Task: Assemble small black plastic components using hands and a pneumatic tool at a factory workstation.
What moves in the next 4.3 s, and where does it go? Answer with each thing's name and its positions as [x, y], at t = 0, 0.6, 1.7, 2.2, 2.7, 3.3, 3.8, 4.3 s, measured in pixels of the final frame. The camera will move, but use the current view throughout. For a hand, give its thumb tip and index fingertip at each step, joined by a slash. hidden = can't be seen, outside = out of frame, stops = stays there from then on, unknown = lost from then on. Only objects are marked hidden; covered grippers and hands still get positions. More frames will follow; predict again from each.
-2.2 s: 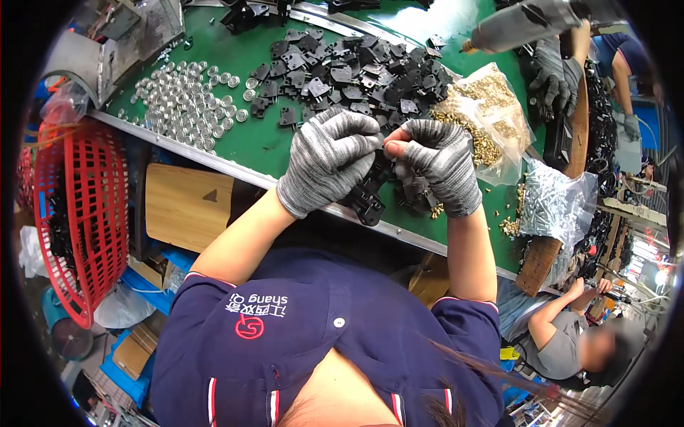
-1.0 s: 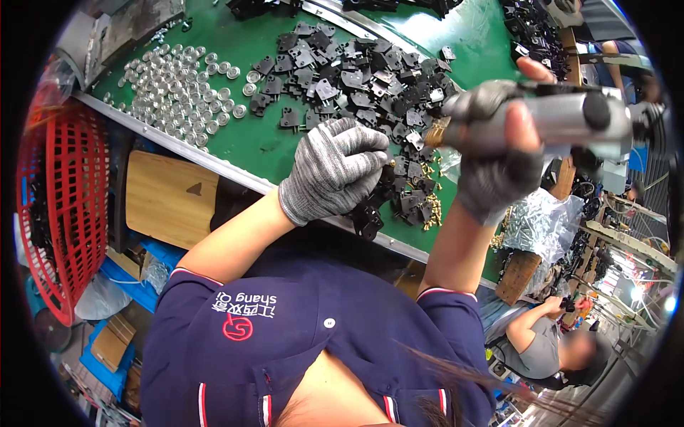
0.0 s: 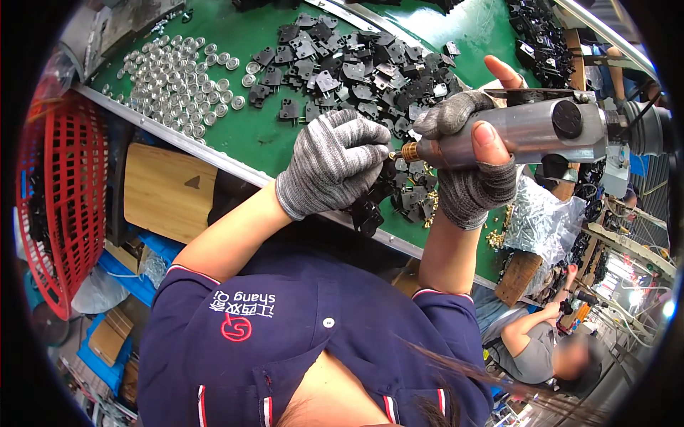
silver pneumatic screwdriver: [518, 133] [512, 124] [472, 34] stops
black plastic latch assembly: [368, 203] [367, 203] [360, 164] hidden hidden hidden hidden hidden
black plastic latch assembly: hidden hidden hidden hidden [360, 172] [377, 177] [386, 185] [383, 191]
left hand: [374, 160]/[382, 153] [376, 162]/[381, 157] [348, 220]/[374, 209] [360, 179]/[382, 159] outside [363, 179]/[384, 155] [385, 190]/[394, 174] [376, 191]/[389, 181]
right hand: [476, 121]/[482, 55] [458, 115]/[469, 53] [372, 175]/[374, 132] [527, 103]/[531, 89] [365, 190]/[375, 140] [409, 143]/[415, 127] [411, 180]/[419, 166] [439, 134]/[444, 133]

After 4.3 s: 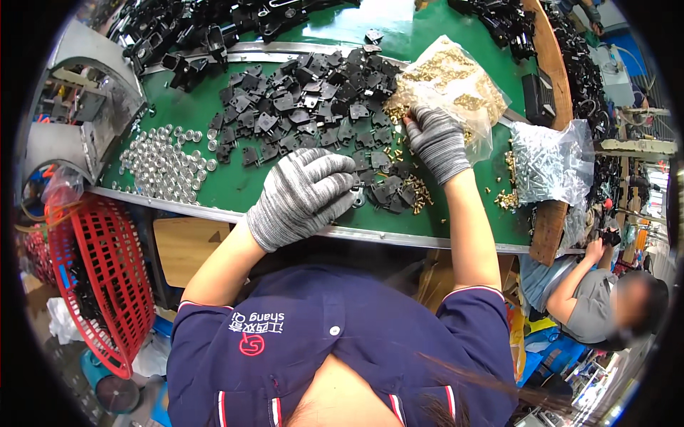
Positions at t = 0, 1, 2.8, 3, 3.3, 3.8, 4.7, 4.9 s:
silver pneumatic screwdriver: [369, 13] [369, 13] [472, 107] [457, 107] [465, 110] [468, 112] [450, 121] [459, 121]
right hand: [404, 119]/[410, 115] [383, 176]/[377, 167] [356, 133]/[391, 74] [349, 147]/[377, 87] [353, 146]/[381, 91] [363, 143]/[394, 87] [351, 163]/[371, 99] [364, 170]/[382, 89]

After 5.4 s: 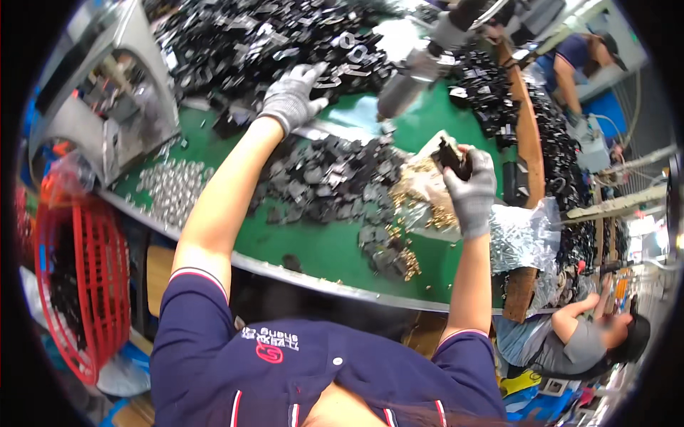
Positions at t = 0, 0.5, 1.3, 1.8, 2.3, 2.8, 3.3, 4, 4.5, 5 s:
silver pneumatic screwdriver: [411, 81] [411, 81] [411, 81] [411, 81] [411, 81] [411, 81] [411, 81] [428, 108] [442, 134] [455, 244]
black plastic latch assembly: hidden [344, 128] [337, 261] [351, 262] [348, 267] [350, 273] [352, 276] [356, 277] stops
left hand: [323, 101]/[321, 74] [341, 141]/[335, 119] [320, 276]/[321, 238] [342, 276]/[351, 259] [344, 268]/[351, 257] [343, 275]/[349, 268] [344, 274]/[350, 268] [345, 278]/[350, 272] stops
right hand: [443, 174]/[454, 154] [359, 202]/[375, 168] [375, 193]/[375, 180] [350, 272]/[348, 253] [408, 205]/[412, 198] [394, 247]/[391, 245] [360, 269]/[357, 270] [411, 57]/[450, 49] [411, 145]/[420, 112] [394, 258]/[417, 202]

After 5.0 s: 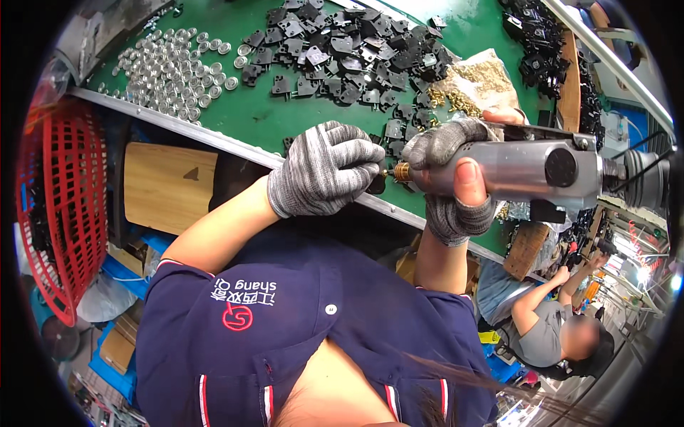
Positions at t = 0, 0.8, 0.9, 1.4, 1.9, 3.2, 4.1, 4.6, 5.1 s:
silver pneumatic screwdriver: [508, 171] [494, 154] [494, 152] [475, 13] stops
black plastic latch assembly: [374, 181] [369, 185] [369, 183] [357, 156] hidden hidden hidden hidden hidden
black plastic latch assembly: hidden hidden hidden hidden hidden hidden [346, 146] [354, 148] [361, 154]
left hand: [364, 181]/[370, 174] [360, 183]/[368, 177] [360, 182]/[369, 176] [314, 52]/[322, 29] outside [319, 129]/[340, 111] [371, 83]/[380, 75] [363, 146]/[366, 131] [360, 158]/[374, 144]
right hand: [459, 163]/[488, 102] [427, 162]/[461, 101] [432, 159]/[464, 95] [375, 169]/[386, 130] [486, 60]/[509, 52] [393, 115]/[402, 114] [431, 119]/[433, 113] [384, 163]/[390, 151] [373, 167]/[389, 147]

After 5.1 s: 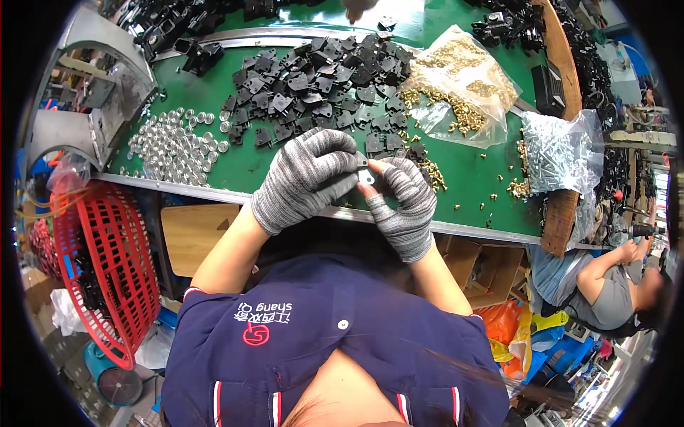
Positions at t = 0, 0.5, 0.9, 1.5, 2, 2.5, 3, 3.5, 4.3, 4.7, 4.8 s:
silver pneumatic screwdriver: [358, 6] [358, 6] [358, 6] [495, 93] [477, 104] [474, 89] [480, 97] [484, 101] outside stops
black plastic latch assembly: [357, 174] [364, 174] [371, 176] [376, 176] [376, 177] [375, 177] [374, 178] [373, 179] [419, 107] [485, 32] [496, 40]
left hand: [347, 180]/[352, 164] [353, 176]/[356, 167] [356, 175]/[359, 167] [360, 178]/[360, 171] [359, 178]/[360, 170] [360, 178]/[356, 174] [360, 178]/[357, 173] [358, 180]/[356, 176] [292, 19]/outside [334, 1]/outside [334, 2]/outside
right hand: [362, 185]/[370, 162] [371, 162]/[367, 161] [423, 120]/[442, 88] [414, 106]/[442, 41] [381, 126]/[416, 63] [386, 102]/[428, 47] [381, 121]/[414, 57] [379, 131]/[405, 69] [418, 123]/[430, 87] [470, 30]/[490, 16] [441, 45]/[457, 26]

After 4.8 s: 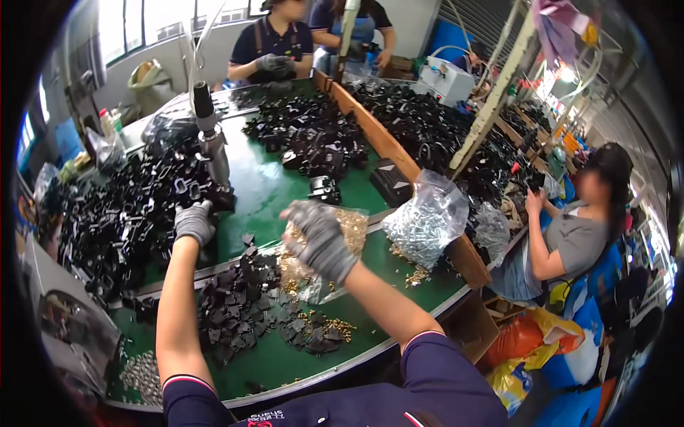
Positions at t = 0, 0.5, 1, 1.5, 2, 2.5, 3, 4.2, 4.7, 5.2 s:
silver pneumatic screwdriver: [215, 155] [215, 155] [215, 155] [215, 155] [215, 155] [215, 155] [215, 155] [215, 155] [215, 155] [266, 199]
black plastic latch assembly: [216, 200] [246, 343] [282, 366] [280, 366] [280, 365] [281, 363] [281, 362] [301, 359] [305, 358] [306, 355]
left hand: [210, 226]/[206, 204] [252, 357]/[221, 335] [282, 377]/[269, 360] [254, 360]/[251, 346] [227, 323]/[223, 300] [216, 324]/[207, 301] [278, 367]/[269, 361] [293, 364]/[287, 360] stops
right hand: [287, 234]/[288, 212] [261, 353]/[238, 316] [309, 334]/[298, 312] [286, 305]/[282, 297] [256, 323]/[255, 318] [255, 312]/[257, 305] [303, 290]/[305, 284] [297, 357]/[292, 352] [287, 318]/[285, 292] [217, 263]/[216, 224]

